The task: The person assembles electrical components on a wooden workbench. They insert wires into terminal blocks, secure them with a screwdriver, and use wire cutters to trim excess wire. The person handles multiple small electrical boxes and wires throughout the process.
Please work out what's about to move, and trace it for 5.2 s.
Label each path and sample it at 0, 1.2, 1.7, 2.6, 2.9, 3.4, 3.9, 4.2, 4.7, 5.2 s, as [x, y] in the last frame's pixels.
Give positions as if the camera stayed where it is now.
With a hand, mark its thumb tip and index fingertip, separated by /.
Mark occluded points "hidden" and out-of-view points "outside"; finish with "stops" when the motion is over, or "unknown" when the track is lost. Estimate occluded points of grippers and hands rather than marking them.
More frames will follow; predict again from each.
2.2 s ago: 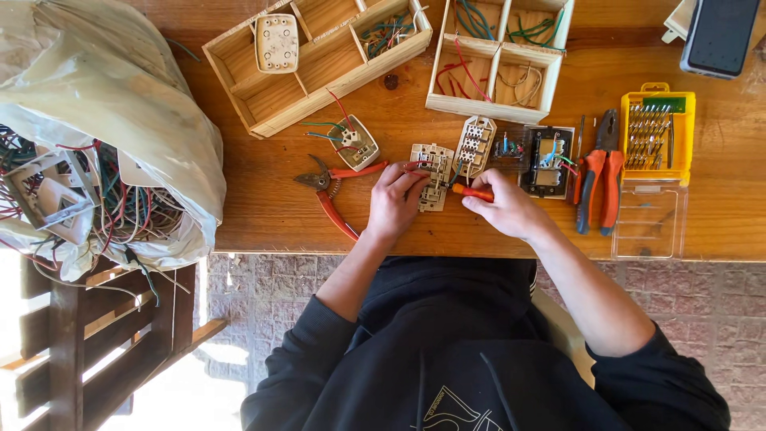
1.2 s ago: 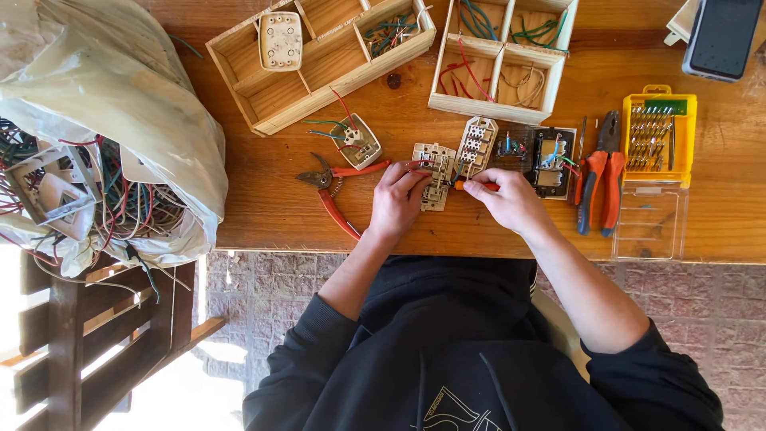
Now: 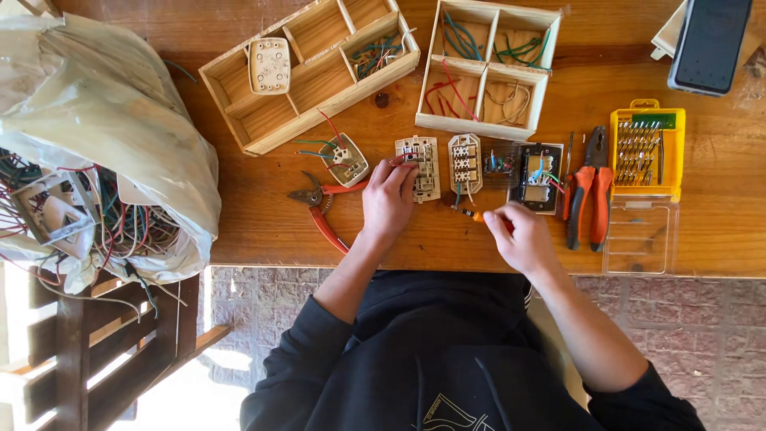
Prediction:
left hand: [416, 169]/[414, 166] [455, 103]/[454, 115] [460, 79]/[462, 87] [413, 204]/[410, 196] [420, 194]/[418, 187] [419, 186]/[422, 184] stops
right hand: [484, 213]/[488, 222] [486, 220]/[487, 227] [482, 222]/[486, 228] [480, 218]/[485, 225] [481, 217]/[486, 226] [480, 217]/[486, 226] [481, 218]/[487, 226] [482, 218]/[487, 226] [492, 207]/[491, 213] [468, 226]/[475, 212]

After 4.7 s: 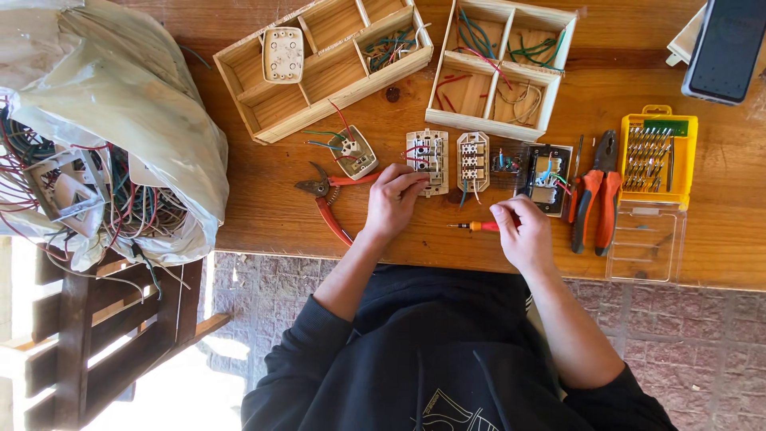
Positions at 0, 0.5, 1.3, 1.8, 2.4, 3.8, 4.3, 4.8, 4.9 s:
red and orange screwdriver: [481, 226] [472, 216] [469, 187] [466, 187] stops
right hand: [496, 204]/[495, 210] [471, 223]/[479, 209] [480, 193]/[480, 181] [478, 191]/[478, 180] [488, 195]/[492, 189] [482, 190]/[481, 190] [482, 188]/[482, 186] [478, 181]/[481, 194] [478, 179]/[481, 198]

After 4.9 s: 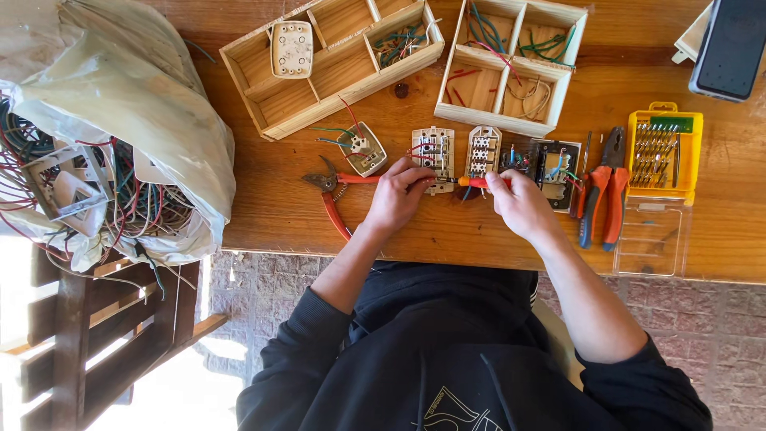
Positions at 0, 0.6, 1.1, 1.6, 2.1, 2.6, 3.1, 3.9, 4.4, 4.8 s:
left hand: [433, 179]/[435, 173] [433, 179]/[436, 174] [432, 179]/[435, 173] [431, 180]/[433, 173] [429, 186]/[431, 172] [425, 193]/[432, 181] stops
right hand: [489, 177]/[491, 196] [483, 176]/[485, 194] [486, 182]/[491, 178] [488, 174]/[490, 187] [494, 186]/[495, 173] [486, 200]/[482, 194] [478, 198]/[479, 189] [470, 204]/[476, 191] [469, 194]/[476, 192] [470, 194]/[477, 190]

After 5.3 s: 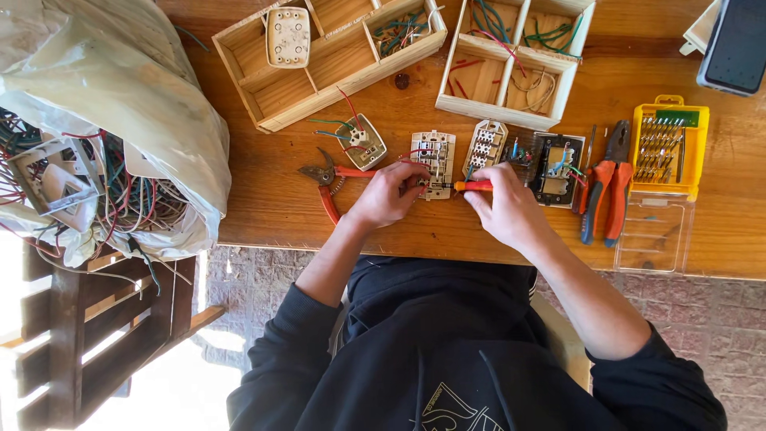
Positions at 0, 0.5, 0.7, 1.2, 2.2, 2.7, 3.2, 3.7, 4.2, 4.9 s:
red and orange screwdriver: [469, 186] [468, 187] [468, 188] [468, 187] [472, 197] [502, 212] [611, 189] [602, 167] [543, 176] [535, 186]
white rectangular switch block with red wires: [432, 165] [432, 165] [433, 166] [432, 166] [433, 166] [417, 142] [417, 142] [417, 142] [405, 140] [388, 134]
cream octagonal socket block: [485, 148] [485, 148] [485, 148] [485, 148] [485, 148] [485, 148] [486, 152] [480, 144] [438, 145] [425, 149]
black switch frame with wires: [555, 169] [555, 169] [555, 169] [555, 169] [555, 169] [555, 169] [555, 169] [555, 170] [506, 173] [490, 173]
small dark module with blue wires: [518, 153] [518, 153] [518, 153] [518, 153] [518, 153] [518, 153] [518, 153] [518, 153] [470, 158] [455, 154]
long red wire: [505, 46] [505, 46] [505, 46] [505, 46] [505, 46] [505, 46] [505, 46] [505, 46] [505, 46] [519, 105]
left hand: [423, 190]/[428, 178] [422, 191]/[428, 178] [423, 192]/[428, 179] [422, 191]/[428, 178] [425, 192]/[431, 178] [406, 173]/[400, 171] [492, 199]/[498, 194] [502, 205]/[509, 173] [466, 213]/[460, 177] [476, 55]/[492, 44]
right hand: [468, 193]/[476, 176] [470, 196]/[474, 186] [471, 197]/[475, 185] [468, 194]/[474, 189] [481, 190]/[484, 213] [512, 217]/[511, 220] [604, 193]/[609, 185] [597, 173]/[590, 177] [533, 183]/[532, 185] [531, 191]/[540, 194]

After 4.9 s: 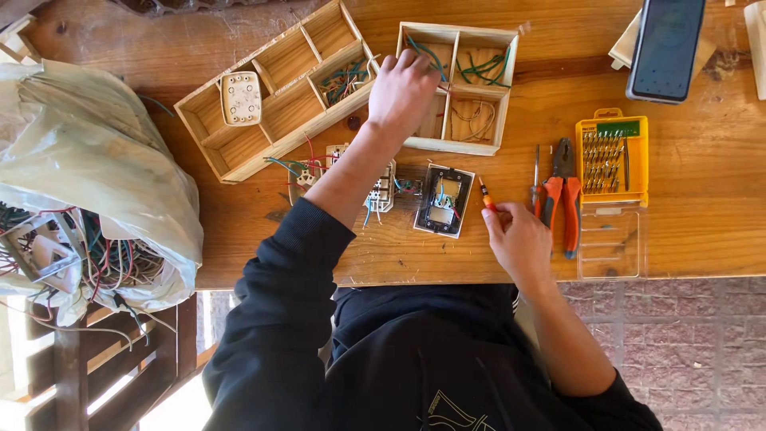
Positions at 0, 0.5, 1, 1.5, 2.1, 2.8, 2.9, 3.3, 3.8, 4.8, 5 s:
red and orange screwdriver: [491, 206] [477, 214] stops
red-handled wire cutters: [300, 223] [300, 223] [300, 223] [300, 223] [300, 223] [300, 223] [300, 223] [300, 223] [296, 221] [359, 282] [392, 280]
long red wire: [451, 143] [461, 197] [423, 232] [398, 243] [396, 246] [292, 245] [286, 255] [279, 275] [280, 277] [306, 255] [360, 250]
left hand: [418, 92]/[431, 81] [429, 217]/[438, 210] [402, 241]/[404, 235] [375, 250]/[381, 235] [385, 253]/[388, 250] [288, 258]/[287, 253] [285, 266]/[282, 260] [276, 282]/[276, 275] [277, 285]/[275, 279] [299, 261]/[298, 259] [354, 256]/[353, 254]
right hand: [487, 211]/[498, 213] [489, 220]/[497, 194] [441, 239]/[437, 232] [419, 247]/[417, 242] [413, 251]/[403, 235] [317, 268]/[319, 225] [302, 272]/[305, 223] [306, 267]/[303, 214] [311, 261]/[305, 205] [347, 306]/[340, 283] [381, 302]/[375, 273]

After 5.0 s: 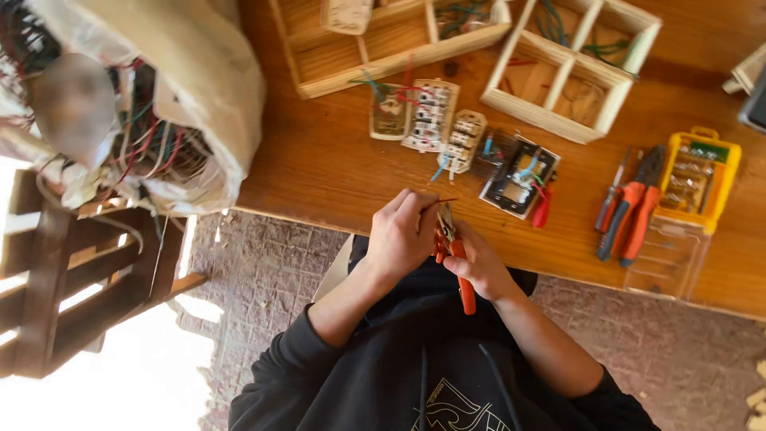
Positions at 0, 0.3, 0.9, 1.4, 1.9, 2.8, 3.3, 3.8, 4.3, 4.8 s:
red-handled wire cutters: [452, 243] [511, 250] [532, 255] [523, 250] [504, 248] [505, 245] [509, 249] [505, 249] stops
long red wire: [440, 201] [515, 210] [551, 218] [540, 210] [516, 206] [514, 202] [523, 205] [520, 206] [518, 207] [512, 214]
left hand: [433, 205]/[435, 202] [504, 211]/[507, 210] [545, 217]/[545, 218] [533, 212]/[536, 211] [510, 207]/[512, 206] [513, 206]/[504, 206] [509, 206]/[509, 207] [506, 213]/[512, 209] [512, 212]/[506, 209] [504, 208]/[499, 227]
right hand: [443, 260]/[435, 232] [501, 262]/[495, 241] [525, 260]/[523, 234] [516, 260]/[510, 236] [494, 256]/[493, 228] [495, 258]/[495, 231] [498, 262]/[499, 236] [495, 260]/[492, 241] [496, 265]/[494, 240] [492, 271]/[495, 241]

